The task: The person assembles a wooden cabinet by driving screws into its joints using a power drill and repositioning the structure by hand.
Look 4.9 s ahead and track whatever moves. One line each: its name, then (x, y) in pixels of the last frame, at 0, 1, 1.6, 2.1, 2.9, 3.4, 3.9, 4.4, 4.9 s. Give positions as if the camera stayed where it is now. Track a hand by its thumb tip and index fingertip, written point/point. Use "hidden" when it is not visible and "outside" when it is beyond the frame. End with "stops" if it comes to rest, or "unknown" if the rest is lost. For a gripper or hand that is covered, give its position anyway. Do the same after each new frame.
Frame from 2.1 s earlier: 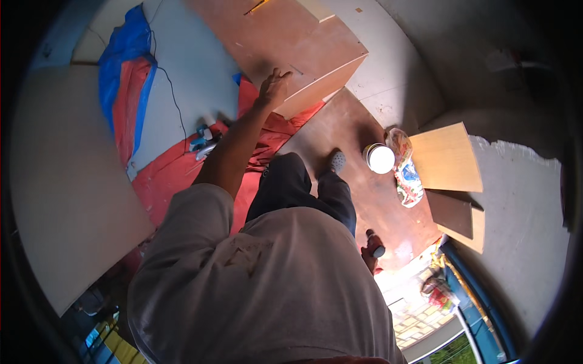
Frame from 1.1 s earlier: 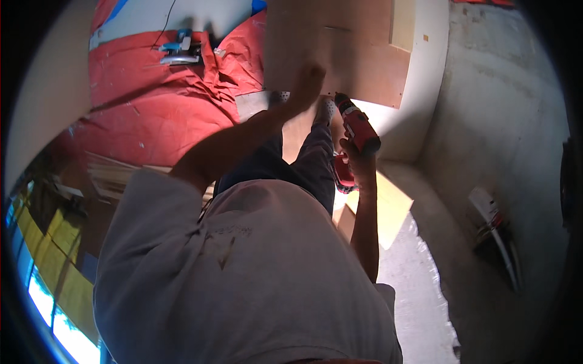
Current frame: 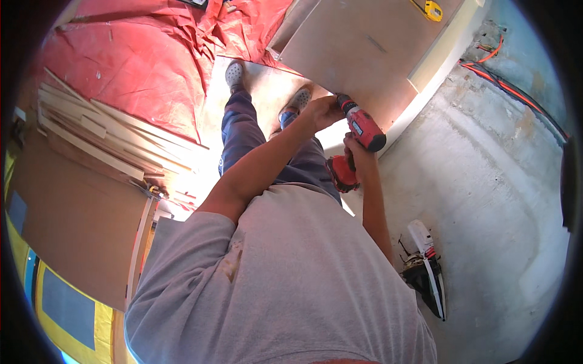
red cordless drill: (362, 135) (369, 124) (359, 131) (358, 129) (364, 131) (363, 131) (371, 127) (373, 133) (393, 141)
left hand: (338, 95)/(346, 96) (346, 107)/(344, 104) (393, 128)/(384, 126) (392, 130)/(386, 129) (400, 125)/(394, 124) (400, 120)/(394, 119) (352, 90)/(354, 93) (349, 95)/(352, 94) (343, 92)/(344, 93)
right hand: (346, 140)/(346, 138) (356, 132)/(357, 135) (357, 128)/(356, 136) (355, 129)/(355, 136) (364, 129)/(364, 135) (362, 132)/(363, 136) (356, 139)/(359, 140) (357, 144)/(359, 144) (372, 150)/(373, 148)

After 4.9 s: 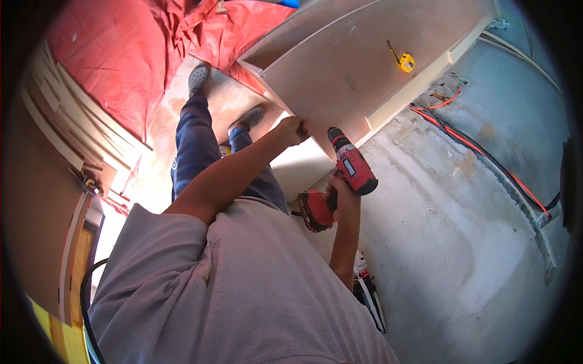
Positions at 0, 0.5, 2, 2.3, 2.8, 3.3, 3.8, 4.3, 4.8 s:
red cordless drill: (352, 171) (358, 197) (346, 186) (347, 186) (322, 195) (321, 191) (331, 183) (335, 183) (339, 183)
left hand: (305, 119)/(307, 120) (323, 116)/(323, 109) (349, 162)/(341, 169) (348, 162)/(341, 169) (338, 177)/(329, 180) (336, 172)/(327, 176) (359, 205)/(356, 197) (362, 199)/(360, 197) (366, 200)/(364, 198)
right hand: (331, 177)/(332, 175) (343, 199)/(344, 196) (335, 186)/(334, 184) (335, 186)/(335, 184) (311, 193)/(312, 189) (310, 191)/(312, 186) (316, 193)/(316, 188) (323, 196)/(323, 193) (328, 197)/(328, 195)

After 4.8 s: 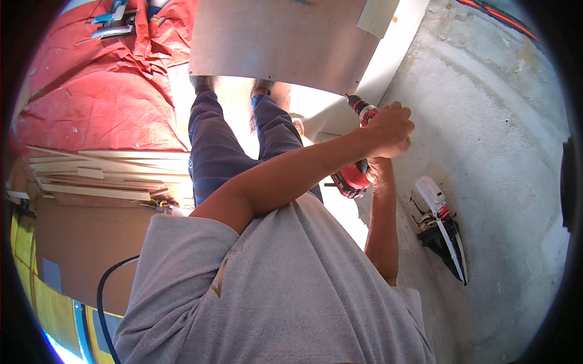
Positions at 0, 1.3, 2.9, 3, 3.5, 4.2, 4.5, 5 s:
red cordless drill: (365, 123) (381, 156) (270, 191) (276, 190) (325, 186) (341, 121) (342, 92) (380, 88)
left hand: (406, 139)/(404, 135) (351, 79)/(351, 75) (203, 177)/(201, 172) (197, 169)/(194, 165) (207, 175)/(212, 167) (259, 201)/(258, 196) (267, 161)/(266, 159) (313, 96)/(311, 97)
right hand: (358, 145)/(360, 141) (364, 160)/(365, 157) (261, 196)/(264, 193) (264, 195)/(269, 192) (317, 192)/(324, 185) (340, 127)/(347, 115) (340, 98)/(349, 90) (367, 82)/(368, 83)

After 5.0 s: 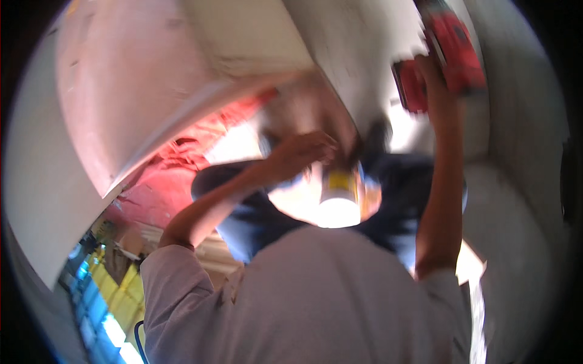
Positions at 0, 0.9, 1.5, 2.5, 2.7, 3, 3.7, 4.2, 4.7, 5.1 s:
red cordless drill: (448, 56) (314, 142) (304, 151) (304, 184) (306, 188) (308, 186) (305, 158) stops
dark screw: hidden (235, 156) (233, 196) (233, 196) (235, 223) (233, 208) (233, 131) (239, 121) (236, 119) (233, 119)
left hand: (325, 151)/(329, 151) (227, 79)/(257, 66) (234, 112)/(274, 89) (308, 180)/(309, 150) (310, 180)/(310, 149) (301, 183)/(307, 148) (227, 61)/(266, 55) (236, 51)/(267, 49) (235, 50)/(266, 47) (235, 54)/(264, 54)
right hand: (414, 58)/(420, 58) (307, 150)/(317, 131) (296, 166)/(311, 137) (293, 183)/(305, 158) (293, 193)/(306, 164) (295, 187)/(310, 161) (304, 162)/(322, 144) (309, 163)/(323, 144) (316, 157)/(323, 143) (317, 156)/(322, 145)

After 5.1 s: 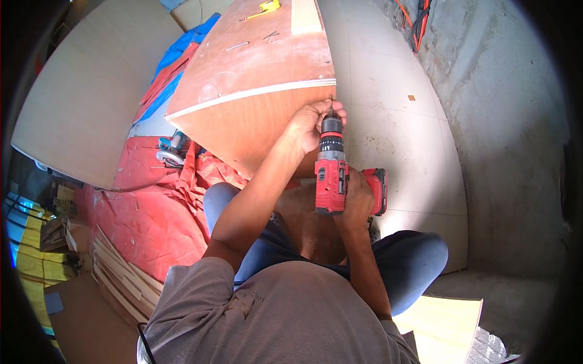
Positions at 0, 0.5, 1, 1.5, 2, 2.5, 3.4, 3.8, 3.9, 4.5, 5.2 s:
red cordless drill: (332, 180) (332, 181) (335, 181) (333, 180) (332, 180) (332, 180) (365, 206) (364, 197) (368, 200) (339, 190) (338, 188)
dark screw: hidden hidden hidden hidden hidden hidden hidden hidden (279, 33) (335, 144) (334, 142)
left hand: (328, 100)/(338, 107) (326, 100)/(336, 106) (324, 98)/(334, 104) (327, 101)/(335, 104) (329, 102)/(338, 106) (326, 104)/(337, 108) (279, 37)/(274, 41) (258, 32)/(253, 33) (278, 41)/(274, 44) (333, 148)/(341, 154) (332, 148)/(339, 156)
right hand: (338, 181)/(345, 168) (334, 183)/(346, 169) (338, 184)/(348, 168) (334, 183)/(346, 167) (333, 181)/(345, 168) (332, 181)/(345, 169) (354, 203)/(359, 196) (354, 197)/(363, 191) (356, 199)/(366, 191) (342, 194)/(348, 184) (340, 190)/(347, 182)

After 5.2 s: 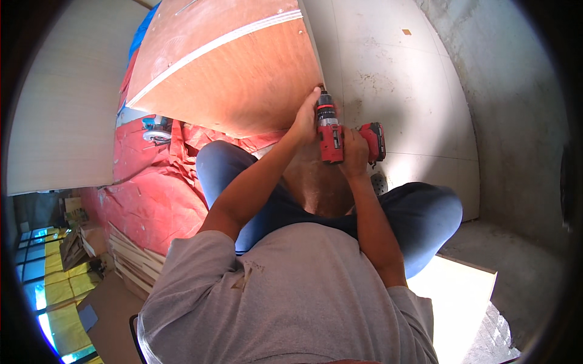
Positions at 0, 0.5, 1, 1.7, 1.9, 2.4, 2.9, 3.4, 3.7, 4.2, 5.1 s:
red cordless drill: (332, 138) (333, 144) (333, 148) (331, 152) (334, 150) (346, 175) (345, 161) (338, 160) (329, 163) (324, 170) (332, 161)
left hand: (319, 94)/(329, 101) (339, 119)/(332, 122) (335, 114)/(330, 120) (319, 90)/(325, 93) (324, 91)/(329, 93) (253, 36)/(253, 37) outside (339, 134)/(336, 135) (330, 141)/(326, 141) (328, 150)/(327, 156) (335, 143)/(335, 146)
right hand: (335, 140)/(342, 130) (332, 145)/(340, 136) (336, 148)/(343, 140) (341, 153)/(344, 144) (341, 153)/(347, 142) (348, 180)/(353, 165) (351, 168)/(353, 156) (350, 164)/(349, 156) (342, 171)/(341, 161) (337, 171)/(337, 163) (345, 163)/(346, 157)

